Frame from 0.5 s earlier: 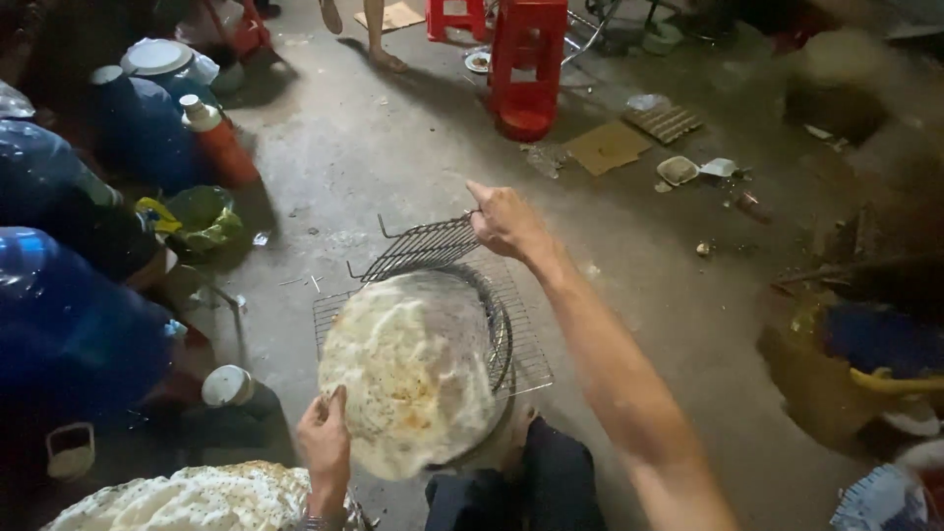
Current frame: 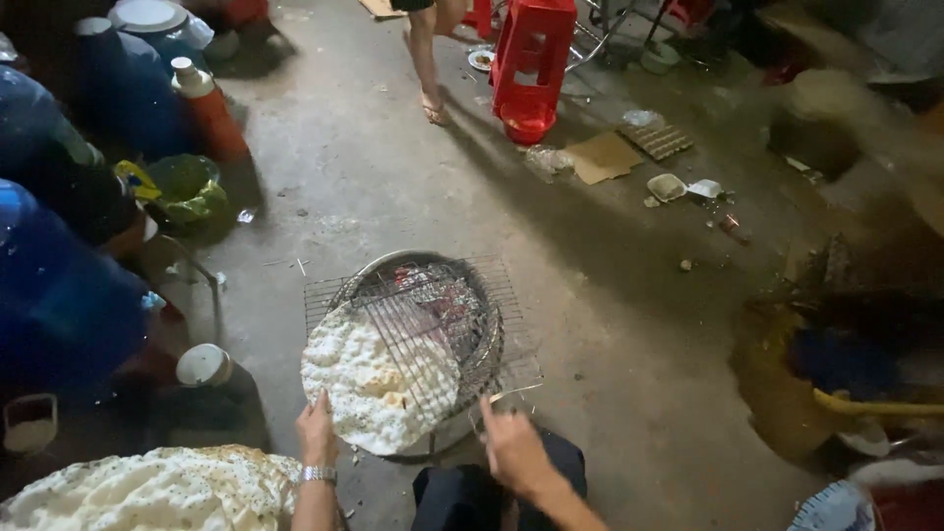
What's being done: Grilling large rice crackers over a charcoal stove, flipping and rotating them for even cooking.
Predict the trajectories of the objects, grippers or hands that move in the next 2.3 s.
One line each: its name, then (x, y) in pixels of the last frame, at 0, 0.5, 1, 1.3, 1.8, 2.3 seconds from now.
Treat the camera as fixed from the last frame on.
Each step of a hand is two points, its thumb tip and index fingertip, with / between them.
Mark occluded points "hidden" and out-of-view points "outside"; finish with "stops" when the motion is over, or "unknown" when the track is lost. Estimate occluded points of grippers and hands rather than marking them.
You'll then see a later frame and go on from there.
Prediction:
left hand: (325, 394)/(328, 402) (309, 388)/(314, 399) (319, 416)/(294, 420) (376, 438)/(328, 413) (385, 453)/(375, 404) (384, 448)/(379, 402)
right hand: (488, 439)/(486, 398) (475, 469)/(472, 434) stops

